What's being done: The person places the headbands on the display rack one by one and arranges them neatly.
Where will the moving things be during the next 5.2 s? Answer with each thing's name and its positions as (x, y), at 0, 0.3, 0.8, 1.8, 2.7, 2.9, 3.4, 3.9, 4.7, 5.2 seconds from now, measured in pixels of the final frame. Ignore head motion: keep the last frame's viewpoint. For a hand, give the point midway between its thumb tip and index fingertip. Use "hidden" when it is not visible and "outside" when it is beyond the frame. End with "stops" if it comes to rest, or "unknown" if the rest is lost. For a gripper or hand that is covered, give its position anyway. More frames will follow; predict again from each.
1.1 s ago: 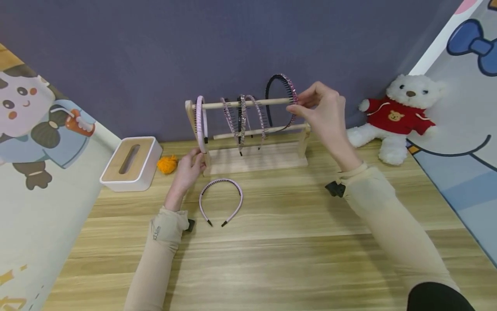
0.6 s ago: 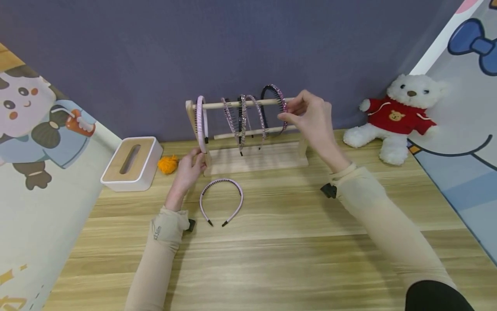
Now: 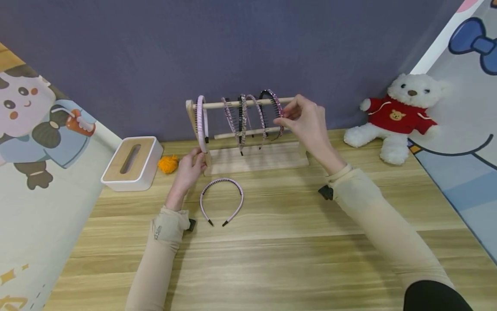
light pink toothed headband: (222, 200) (222, 200) (222, 200) (222, 200) (221, 201) (221, 202) (228, 198) (241, 193) (277, 177) (290, 174)
right hand: (281, 116) (282, 115) (283, 114) (238, 173) (234, 190) (234, 189) (243, 184) (252, 177) (285, 169) (300, 166)

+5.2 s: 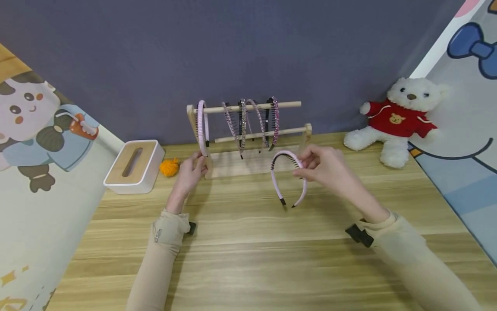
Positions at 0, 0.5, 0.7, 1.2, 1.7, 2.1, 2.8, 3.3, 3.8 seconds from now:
light pink toothed headband: (289, 177) (300, 166) (304, 160) (312, 147) (320, 132) (321, 121) (308, 109) (292, 104) (284, 108)
right hand: (299, 169) (312, 159) (318, 154) (327, 142) (335, 126) (336, 113) (320, 101) (304, 96) (295, 103)

